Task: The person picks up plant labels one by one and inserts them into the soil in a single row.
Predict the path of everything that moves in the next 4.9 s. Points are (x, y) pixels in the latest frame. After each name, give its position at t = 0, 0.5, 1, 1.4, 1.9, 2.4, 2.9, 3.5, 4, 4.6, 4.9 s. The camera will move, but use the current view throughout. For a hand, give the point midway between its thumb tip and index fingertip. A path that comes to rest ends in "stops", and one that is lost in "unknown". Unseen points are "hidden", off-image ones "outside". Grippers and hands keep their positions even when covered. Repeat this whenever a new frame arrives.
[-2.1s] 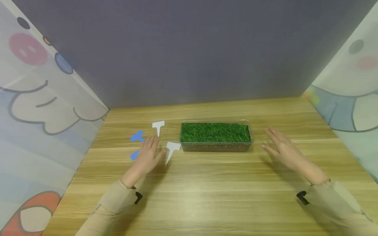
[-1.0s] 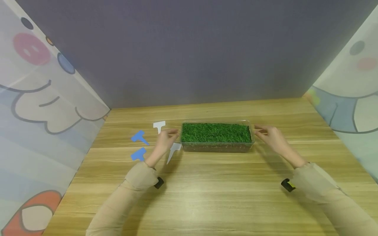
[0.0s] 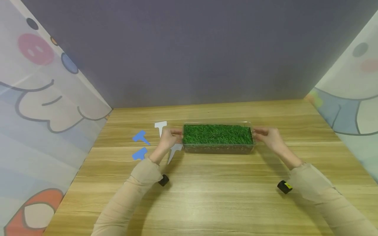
white T-shaped plant label: (175, 149) (175, 149) (175, 149) (175, 149) (175, 149) (175, 149) (175, 142) stops
left hand: (182, 134) (182, 135) (181, 135) (180, 135) (181, 135) (179, 136) (172, 137) stops

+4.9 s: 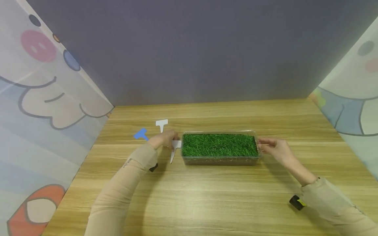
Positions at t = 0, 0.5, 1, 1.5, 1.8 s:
white T-shaped plant label: (175, 146) (172, 145) (171, 143) (168, 137) (171, 132)
left hand: (173, 149) (170, 143) (168, 139) (166, 134) (169, 129)

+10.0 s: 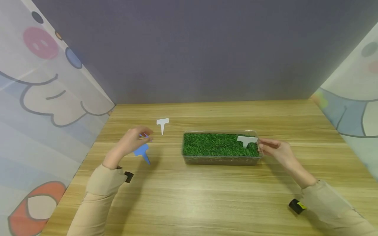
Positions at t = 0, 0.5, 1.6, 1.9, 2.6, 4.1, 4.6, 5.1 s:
blue T-shaped plant label: (142, 151) (142, 151) (143, 150) (144, 150) (144, 150) (143, 150) (147, 147) (154, 139)
left hand: (149, 138) (143, 142) (139, 151) (139, 152) (139, 152) (139, 146) (143, 143) (151, 135)

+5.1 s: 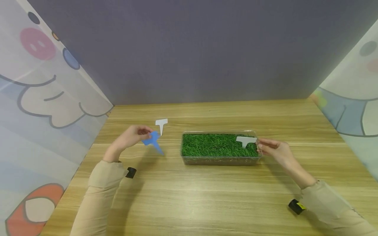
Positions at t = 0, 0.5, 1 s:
blue T-shaped plant label: (152, 140) (165, 131) (181, 126)
left hand: (150, 136) (163, 126) (180, 122)

